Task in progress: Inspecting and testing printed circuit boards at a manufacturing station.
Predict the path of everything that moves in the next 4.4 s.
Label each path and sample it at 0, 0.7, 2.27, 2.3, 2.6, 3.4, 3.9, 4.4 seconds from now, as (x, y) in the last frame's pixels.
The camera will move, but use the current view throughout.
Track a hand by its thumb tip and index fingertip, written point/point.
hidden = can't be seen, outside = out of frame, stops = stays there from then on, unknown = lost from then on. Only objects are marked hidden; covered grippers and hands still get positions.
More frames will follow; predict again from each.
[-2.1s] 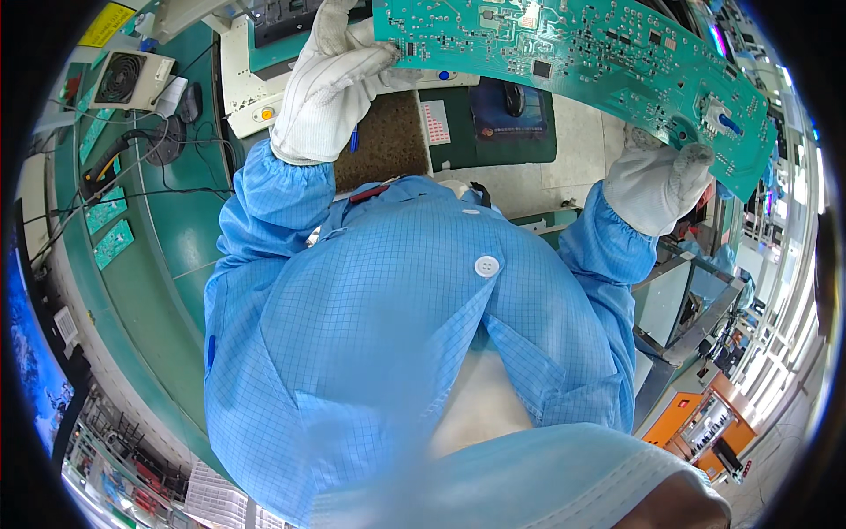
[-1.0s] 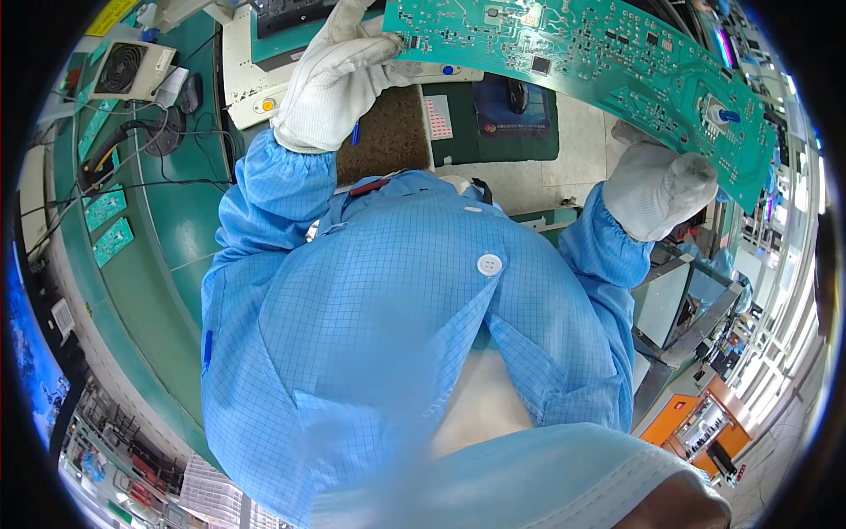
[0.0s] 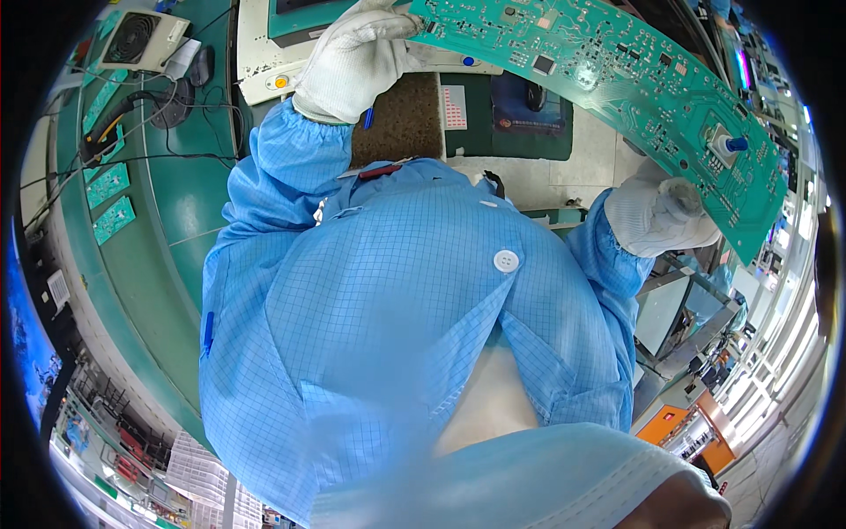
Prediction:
long green circuit board with cream component side: (615, 66) (586, 38) (571, 37) (571, 37) (573, 38) (573, 35) (536, 26) (386, 150)
left hand: (400, 23)/outside (371, 8)/outside (311, 36)/(348, 19) (312, 36)/(350, 19) (315, 32)/(352, 19) (318, 39)/(352, 22) (379, 54)/(386, 28) (361, 218)/(333, 202)
right hand: (697, 169)/(694, 153) (684, 122)/(669, 117) (697, 128)/(685, 99) (696, 128)/(684, 100) (694, 134)/(687, 104) (692, 130)/(675, 102) (637, 100)/(640, 76) (410, 129)/(414, 129)

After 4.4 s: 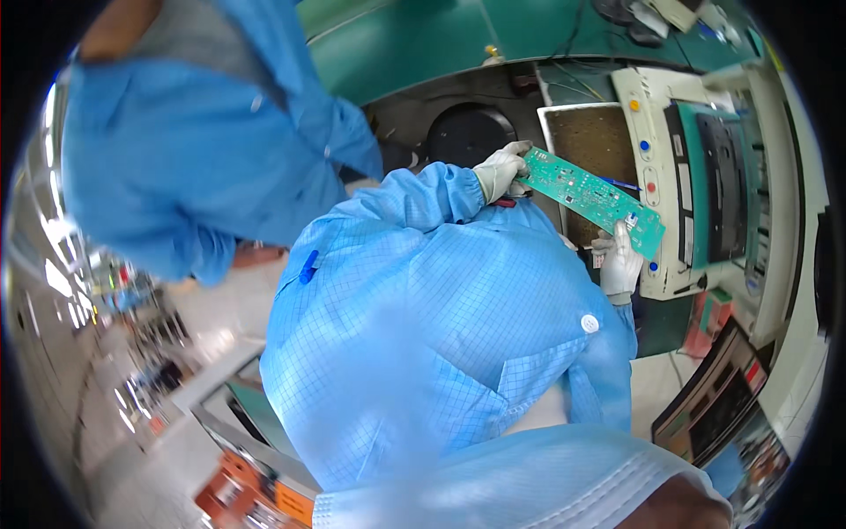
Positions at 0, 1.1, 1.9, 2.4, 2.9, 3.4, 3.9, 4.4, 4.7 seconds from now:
long green circuit board with cream component side: (591, 198) (618, 152) (663, 144) (687, 197) (726, 268) (732, 262) (735, 242) (721, 208) (711, 183)
long green circuit board: (713, 30) (713, 30) outside (645, 31) (623, 34) (639, 29) (643, 15) outside outside
left hand: (518, 173)/(533, 147) outside outside (591, 92)/(597, 88) (683, 192)/(689, 183) (693, 171)/(692, 175) (694, 151)/(692, 154) outside outside
right hand: (617, 221)/(611, 224) (647, 189)/(637, 187) (676, 208)/(687, 209) (688, 289)/(690, 272) (701, 346)/(693, 327) (710, 340)/(697, 322) (717, 323)/(707, 303) (693, 269)/(711, 270) (696, 247)/(721, 260)

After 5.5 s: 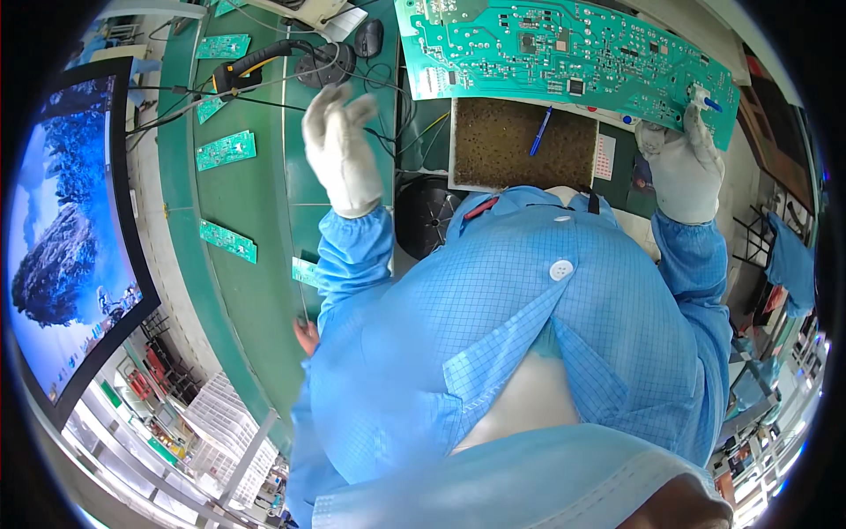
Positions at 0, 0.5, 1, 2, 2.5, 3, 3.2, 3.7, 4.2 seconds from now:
long green circuit board with cream component side: (575, 56) (635, 96) (665, 113) (680, 121) (679, 119) (676, 115) stops
left hand: (329, 113)/(328, 91) (520, 74)/(512, 39) (566, 91)/(560, 53) (598, 95)/(597, 69) (593, 96)/(599, 74) (575, 76)/(570, 55) (578, 74)/(575, 59) (559, 72)/(571, 54) (556, 99)/(554, 61)
right hand: (645, 122)/(650, 102) (704, 161)/(691, 144) (757, 190)/(758, 166) (750, 194)/(762, 182) (737, 181)/(763, 182) (751, 186)/(756, 175) (736, 179)/(756, 177) (751, 190)/(752, 176) (738, 182)/(758, 179)

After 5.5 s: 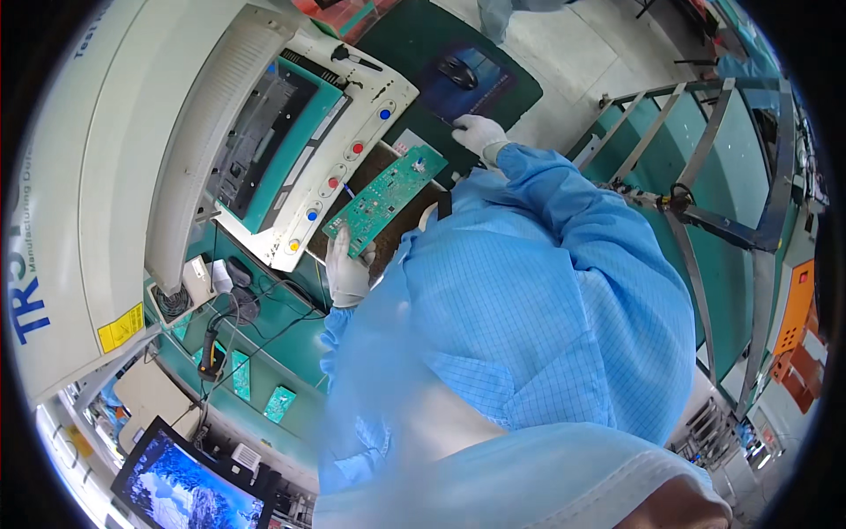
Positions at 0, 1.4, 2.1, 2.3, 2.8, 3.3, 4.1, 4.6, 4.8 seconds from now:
long green circuit board with cream component side: (385, 198) (433, 167) stops
left hand: (341, 232)/(350, 228) (405, 211)/(405, 209) (407, 211)/(416, 210) (401, 213)/(410, 209) (399, 213)/(413, 213) (395, 213)/(408, 211) (400, 214)/(410, 213) stops
right hand: (456, 132)/(456, 125) (453, 87)/(446, 68) stops

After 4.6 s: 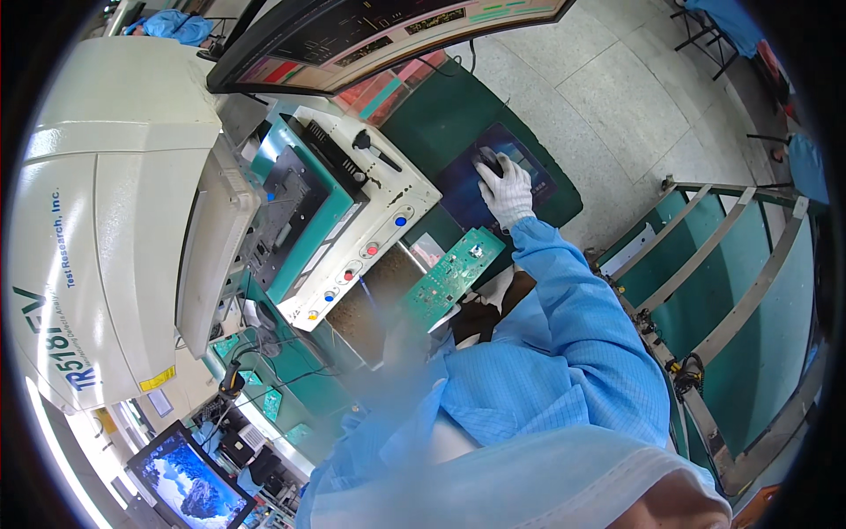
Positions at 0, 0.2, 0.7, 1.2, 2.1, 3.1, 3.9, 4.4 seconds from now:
long green circuit board with cream component side: (451, 279) (450, 280) (449, 285) (439, 284) (419, 242) (309, 316) (277, 360) (284, 342)
black computer mouse: (489, 163) (491, 162) (491, 162) (490, 163) hidden (458, 227) stops
left hand: (407, 325)/(414, 321) (409, 326)/(416, 321) (413, 330)/(421, 329) (409, 338)/(405, 325) (313, 303)/(339, 285) (278, 389)/(275, 373) (247, 406)/(238, 371) (261, 377)/(247, 352)
right hand: (485, 184)/(480, 165) (486, 184)/(480, 165) (487, 185)/(480, 163) (485, 189)/(490, 161) (551, 165)/(542, 151) (444, 193)/(416, 161) (341, 297)/(326, 224) (326, 311)/(290, 271)

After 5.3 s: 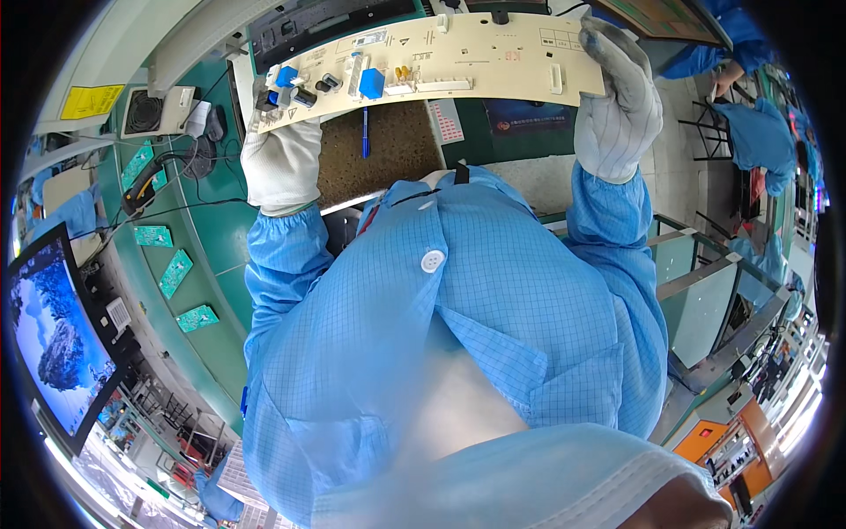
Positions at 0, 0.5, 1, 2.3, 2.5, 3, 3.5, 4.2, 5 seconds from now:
long green circuit board with cream component side: (423, 60) (413, 70) (422, 64) (443, 74) (442, 74) (439, 75) (443, 74) (440, 79) (441, 72)
left hand: (258, 112)/(267, 82) (236, 138)/(243, 110) (232, 148)/(236, 102) (249, 130)/(250, 83) (250, 131)/(251, 83) (262, 119)/(264, 85) (263, 127)/(271, 83) (265, 135)/(257, 87) (325, 125)/(287, 96)
right hand: (595, 65)/(588, 33) (590, 64)/(596, 38) (600, 59)/(608, 31) (611, 70)/(615, 53) (613, 70)/(625, 48) (607, 67)/(618, 47) (601, 67)/(614, 48) (608, 70)/(616, 48) (607, 71)/(612, 44)

